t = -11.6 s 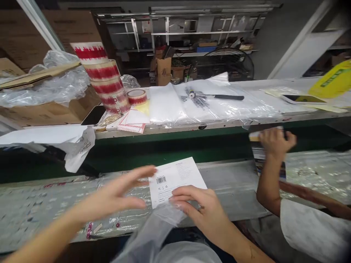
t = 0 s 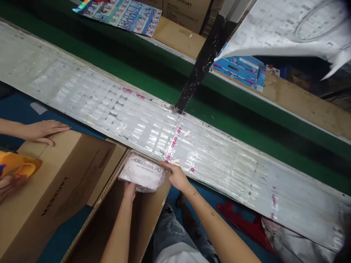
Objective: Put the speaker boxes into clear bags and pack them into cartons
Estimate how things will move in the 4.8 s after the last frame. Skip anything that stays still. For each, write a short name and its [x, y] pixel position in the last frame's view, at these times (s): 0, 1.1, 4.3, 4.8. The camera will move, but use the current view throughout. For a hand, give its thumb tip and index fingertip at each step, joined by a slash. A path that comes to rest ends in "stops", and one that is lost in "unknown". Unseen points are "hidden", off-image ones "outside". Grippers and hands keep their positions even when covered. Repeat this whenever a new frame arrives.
white speaker box in clear bag: [143, 172] [134, 171] hidden hidden
white speaker box in clear bag: hidden outside hidden [118, 195]
open brown cardboard carton: [121, 219] [95, 231] outside [88, 262]
left hand: [138, 179]/[136, 174] [129, 170]/[126, 175] outside outside
right hand: [168, 172]/[158, 163] [159, 170]/[150, 158] unknown

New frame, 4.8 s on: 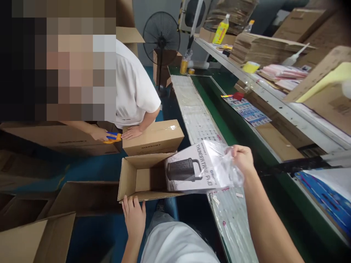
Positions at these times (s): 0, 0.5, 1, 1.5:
white speaker box in clear bag: [197, 168] [175, 176] [166, 174] [170, 177]
left hand: [140, 202]/[135, 198] [144, 196]/[143, 193] [170, 177]/[165, 172] [168, 179]/[165, 173]
right hand: [230, 156]/[234, 159] [179, 175]/[175, 175] [210, 187]/[213, 180] [210, 191]/[208, 180]

